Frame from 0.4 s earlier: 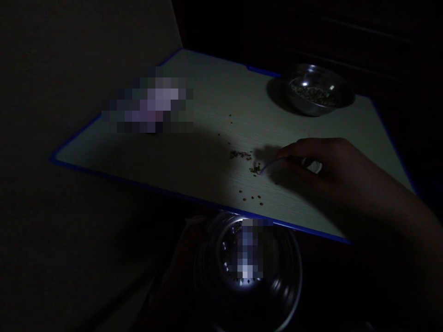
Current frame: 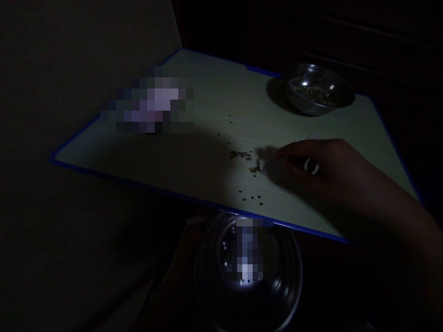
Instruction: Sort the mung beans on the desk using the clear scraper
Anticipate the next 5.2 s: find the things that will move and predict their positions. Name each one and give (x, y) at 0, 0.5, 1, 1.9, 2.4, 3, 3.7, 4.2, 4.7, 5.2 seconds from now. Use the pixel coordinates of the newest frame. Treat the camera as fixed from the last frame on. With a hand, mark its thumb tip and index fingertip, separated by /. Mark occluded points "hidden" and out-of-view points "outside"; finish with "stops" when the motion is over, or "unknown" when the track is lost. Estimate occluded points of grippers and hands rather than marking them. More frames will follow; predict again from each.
clear plastic scraper: (273, 166) (272, 162) (271, 168) (273, 163) (275, 156) (296, 143) (299, 141) (265, 158) (262, 161) (260, 156)
right hand: (291, 168)/(270, 161) (292, 168)/(271, 162) (289, 170)/(270, 166) (287, 163)/(274, 159) (293, 160)/(281, 153) (306, 147)/(298, 140) (304, 143)/(302, 138) (285, 160)/(267, 152) (283, 165)/(260, 158) (283, 162)/(260, 154)

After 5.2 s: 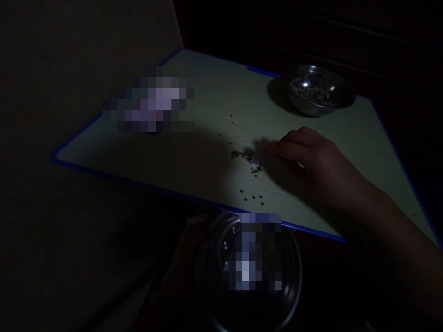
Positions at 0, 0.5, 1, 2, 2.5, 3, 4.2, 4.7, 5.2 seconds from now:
clear plastic scraper: (261, 156) (259, 159) (259, 153) (261, 145) (266, 150) (263, 151) (257, 164) (250, 164) (260, 166)
left hand: (206, 221)/(213, 230) (197, 217)/(207, 241) (204, 219)/(212, 225) (208, 228)/(213, 226) (205, 208)/(208, 211) (205, 218)/(205, 217) (218, 195)/(223, 206) unknown
right hand: (284, 161)/(261, 154) (283, 166)/(262, 162) (280, 162)/(260, 155) (277, 151)/(266, 146) (284, 161)/(271, 151) (280, 162)/(263, 153) (278, 179)/(264, 171) (276, 179)/(255, 165) (279, 177)/(263, 168)

